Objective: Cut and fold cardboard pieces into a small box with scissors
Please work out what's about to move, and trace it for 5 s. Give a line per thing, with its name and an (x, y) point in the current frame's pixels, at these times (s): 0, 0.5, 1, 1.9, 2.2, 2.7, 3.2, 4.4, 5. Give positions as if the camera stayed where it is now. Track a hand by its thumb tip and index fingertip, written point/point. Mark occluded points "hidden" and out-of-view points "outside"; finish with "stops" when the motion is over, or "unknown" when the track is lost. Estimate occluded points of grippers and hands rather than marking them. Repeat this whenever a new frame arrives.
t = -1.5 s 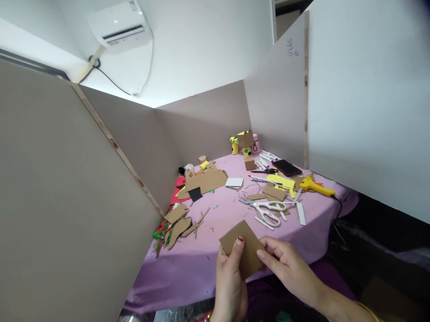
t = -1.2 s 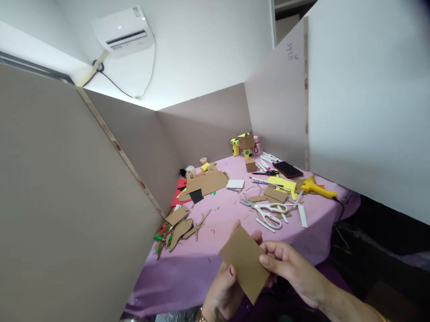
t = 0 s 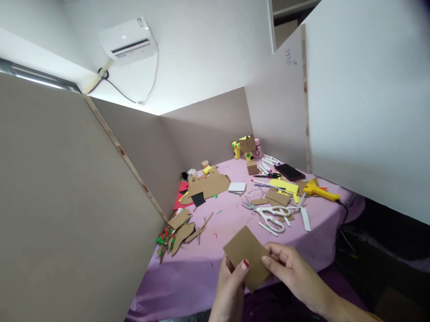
square brown cardboard piece: (247, 257) (244, 252) (255, 253) (241, 237) (238, 236) (240, 241) (237, 242) (242, 249) (233, 243)
left hand: (244, 261)/(243, 239) (247, 257)/(249, 255) (254, 270)/(263, 255) (226, 227)/(231, 228) (228, 230)/(229, 230) (239, 233)/(238, 230) (233, 236)/(230, 232) (235, 243)/(233, 239) (232, 239)/(228, 232)
right hand: (259, 262)/(258, 268) (260, 251)/(258, 253) (263, 246)/(265, 267) (248, 237)/(250, 240) (245, 238)/(242, 232) (248, 238)/(247, 237) (269, 223)/(266, 217) (261, 258)/(265, 263) (265, 218)/(262, 213)

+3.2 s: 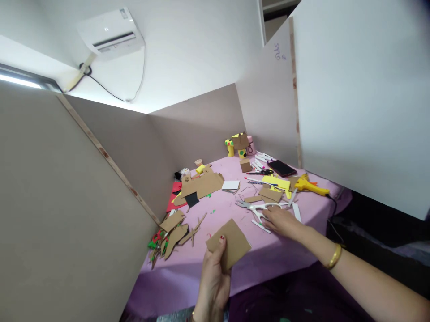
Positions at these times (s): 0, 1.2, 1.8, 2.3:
square brown cardboard piece: (229, 244) (233, 252) (225, 246) (222, 248)
right hand: (262, 222)/(259, 215) (252, 261)/(256, 265) (257, 217)/(254, 212) (261, 215)/(259, 209)

